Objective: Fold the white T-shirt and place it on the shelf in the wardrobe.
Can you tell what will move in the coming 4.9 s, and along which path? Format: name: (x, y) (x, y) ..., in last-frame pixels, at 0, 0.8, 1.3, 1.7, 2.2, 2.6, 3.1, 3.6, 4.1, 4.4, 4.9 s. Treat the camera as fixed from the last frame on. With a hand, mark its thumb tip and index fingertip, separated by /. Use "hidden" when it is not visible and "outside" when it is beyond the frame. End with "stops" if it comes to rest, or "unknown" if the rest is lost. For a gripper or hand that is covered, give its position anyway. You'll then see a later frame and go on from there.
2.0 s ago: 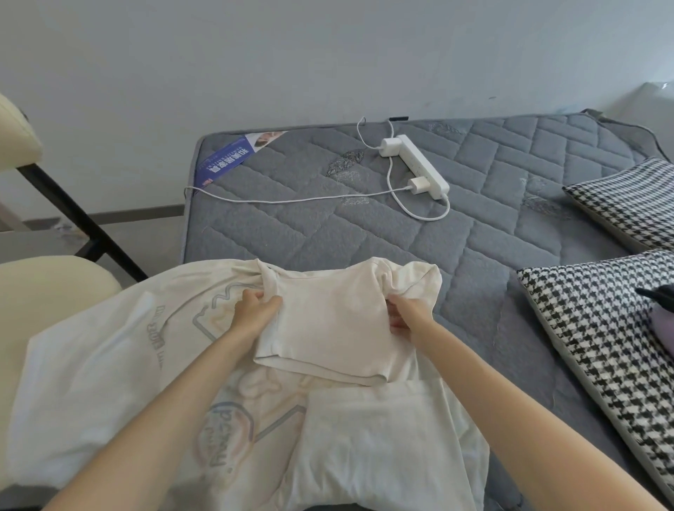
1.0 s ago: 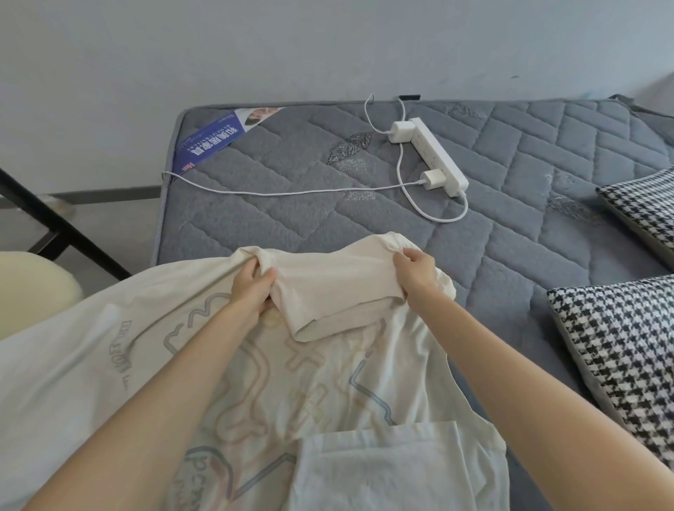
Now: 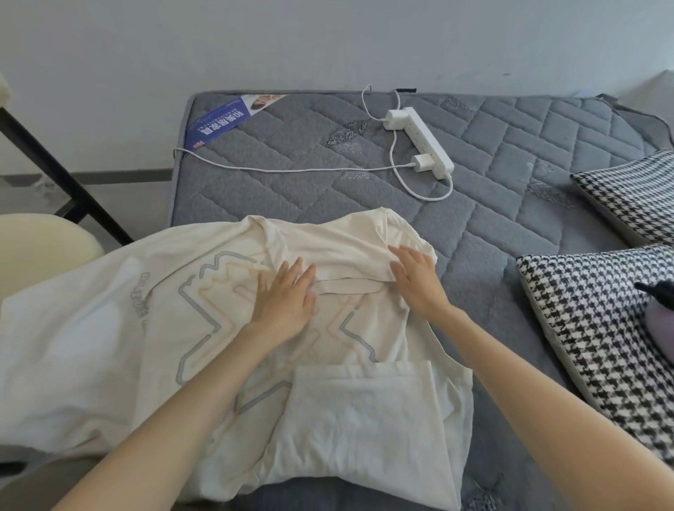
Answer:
white printed T-shirt: (242, 342) (251, 348) (250, 350) (264, 348) (334, 344) (304, 351) (257, 353) (250, 353) (247, 361) (242, 369) (242, 375)
left hand: (311, 286)/(311, 259) (393, 503)/(420, 425) (398, 432)/(416, 401) (421, 422)/(447, 397) (532, 426)/(563, 401) (428, 422)/(466, 404) (299, 458)/(305, 410) (344, 438)/(310, 377) (240, 451)/(241, 444) (294, 429)/(275, 376) (293, 424)/(273, 407)
right hand: (396, 261)/(392, 245) (398, 255)/(409, 258) (372, 253)/(388, 251) (408, 236)/(410, 240) (502, 235)/(503, 237) (469, 228)/(480, 228) (329, 220)/(330, 234) (342, 272)/(342, 262) (365, 320)/(353, 316) (355, 457)/(352, 414) (386, 453)/(383, 444)

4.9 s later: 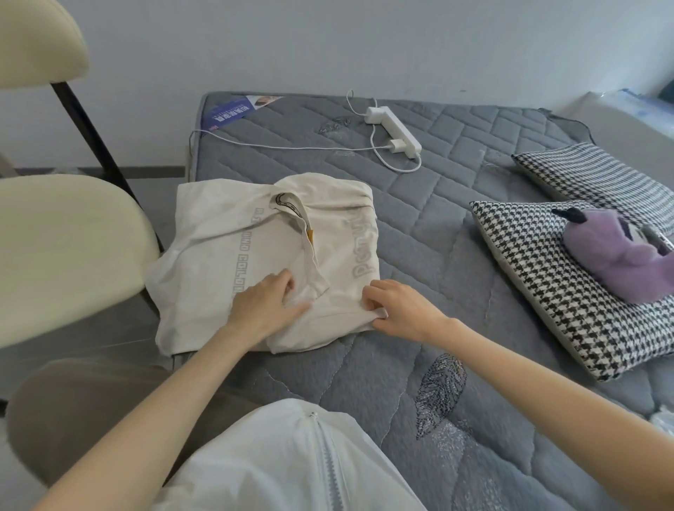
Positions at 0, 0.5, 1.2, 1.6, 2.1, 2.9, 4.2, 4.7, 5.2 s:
white printed T-shirt: (269, 261) (271, 264) (276, 266) (280, 263) (276, 273) (269, 273) (276, 268) stops
left hand: (307, 299)/(291, 290) (320, 290)/(288, 292) (255, 282)/(243, 283) (282, 248)/(256, 241) (381, 255)/(356, 261) (375, 254)/(361, 258) (402, 304)/(376, 304) (382, 294)/(374, 295) (387, 310)/(374, 309)
right hand: (378, 318)/(375, 309) (377, 320)/(385, 312) (379, 352)/(379, 334) (374, 252)/(372, 250) (364, 192)/(371, 201) (365, 184)/(364, 191) (377, 195)/(377, 207) (375, 193)/(377, 195) (374, 182)/(374, 185)

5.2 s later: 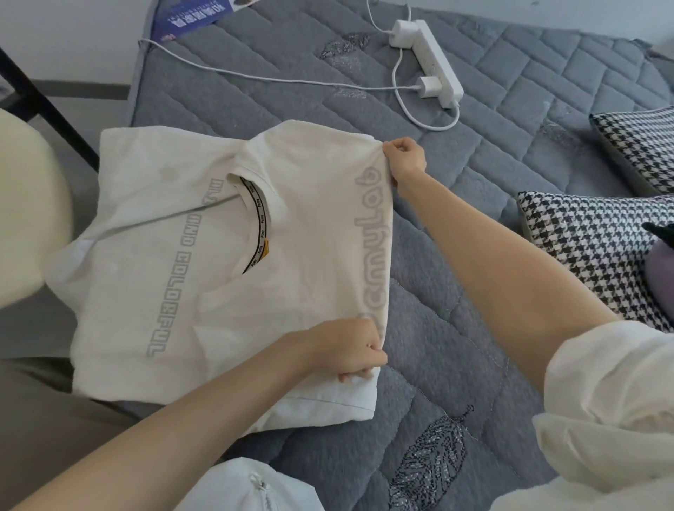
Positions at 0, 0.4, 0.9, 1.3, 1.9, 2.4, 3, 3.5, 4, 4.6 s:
white printed T-shirt: (232, 274) (228, 269) (244, 273) (345, 279) (298, 275) (267, 267) (274, 266) (272, 264) (269, 265) (280, 287)
left hand: (374, 355)/(353, 359) (388, 343)/(360, 343) (387, 344)/(365, 356) (526, 365)/(494, 371) (313, 323)/(317, 325) (166, 314)/(173, 330) (232, 306)/(215, 260) (326, 326)/(324, 326) (334, 356)/(327, 357) (344, 372)/(334, 361)
right hand: (387, 146)/(386, 152) (361, 168)/(372, 187) (385, 160)/(384, 166) (510, 161)/(506, 165) (371, 109)/(375, 112) (246, 150)/(256, 134) (362, 201)/(350, 190) (372, 174)/(368, 193) (379, 157)/(380, 158) (372, 140)/(372, 132)

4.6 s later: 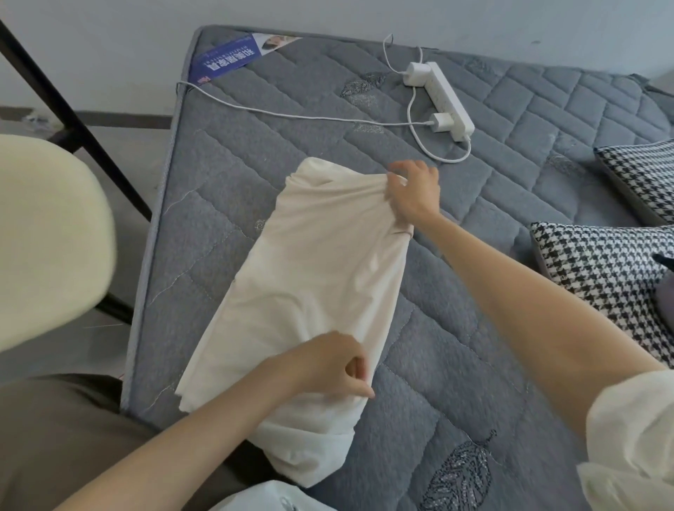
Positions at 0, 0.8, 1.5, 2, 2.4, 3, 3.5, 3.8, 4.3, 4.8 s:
white printed T-shirt: (309, 311) (311, 314) (308, 314) (310, 311) (310, 311) (308, 308) (310, 311) (310, 311) (316, 309) (326, 304)
left hand: (373, 394)/(363, 384) (336, 329)/(330, 274) (314, 318)/(307, 265) (318, 319)/(310, 266) (392, 325)/(390, 274) (389, 312)/(382, 315) (376, 355)/(389, 314) (360, 352)/(380, 325) (284, 273)/(249, 259) (295, 284)/(287, 291)
right hand: (393, 173)/(392, 165) (328, 163)/(330, 155) (286, 186)/(303, 183) (312, 155)/(306, 144) (410, 196)/(417, 212) (418, 190)/(418, 197) (413, 188)/(413, 195) (413, 207)/(421, 218) (362, 296)/(367, 301) (383, 288)/(382, 280)

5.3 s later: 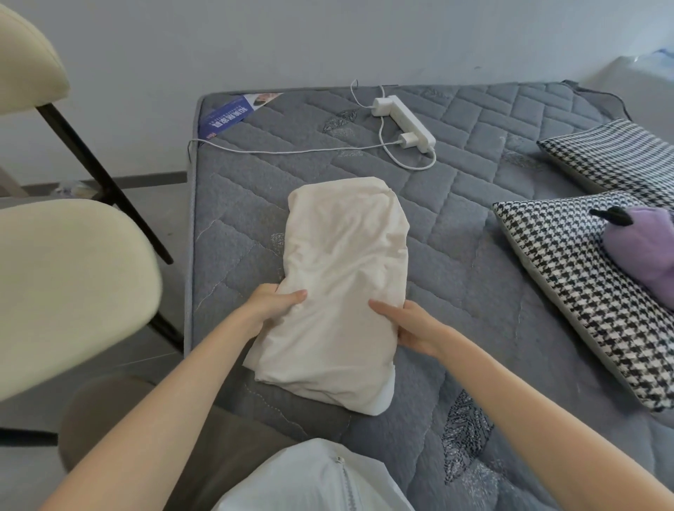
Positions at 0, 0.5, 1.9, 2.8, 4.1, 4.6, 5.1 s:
white printed T-shirt: (337, 293) (351, 262) (352, 307) (350, 297) (349, 298) (348, 298) (350, 292)
left hand: (310, 293)/(300, 296) (315, 273)/(275, 208) (302, 232)/(290, 226) (312, 250)/(295, 245) (366, 392)/(372, 379) (346, 379)/(347, 383) (347, 285)/(347, 289)
right hand: (367, 305)/(365, 305) (402, 277)/(405, 259) (399, 221)/(401, 214) (373, 242)/(385, 243) (382, 334)/(364, 334) (366, 309)/(349, 302) (394, 318)/(411, 335)

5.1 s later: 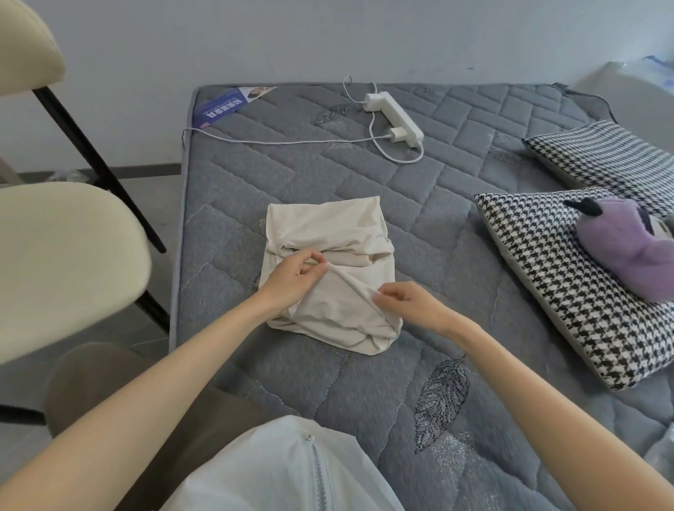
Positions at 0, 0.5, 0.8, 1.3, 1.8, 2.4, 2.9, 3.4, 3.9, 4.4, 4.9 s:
white printed T-shirt: (330, 272) (330, 270) (330, 270) (330, 264) (336, 276) (322, 269) (323, 270) (324, 274) (321, 277) (305, 272) (152, 254)
left hand: (327, 264)/(327, 268) (327, 297)/(323, 275) (320, 326)/(336, 302) (290, 312)/(326, 297) (288, 262)/(302, 253) (266, 216)/(267, 236) (307, 256)/(301, 234) (284, 247)/(276, 243) (278, 252)/(255, 259) (250, 234)/(235, 248) (21, 215)/(27, 238)
right hand: (371, 297)/(387, 314) (375, 298)/(384, 292) (357, 328)/(353, 303) (376, 322)/(353, 300) (391, 263)/(382, 266) (365, 235)/(379, 226) (333, 252)/(327, 239) (355, 246)/(362, 232) (359, 250)/(380, 244) (348, 237)/(357, 249) (201, 194)/(224, 205)

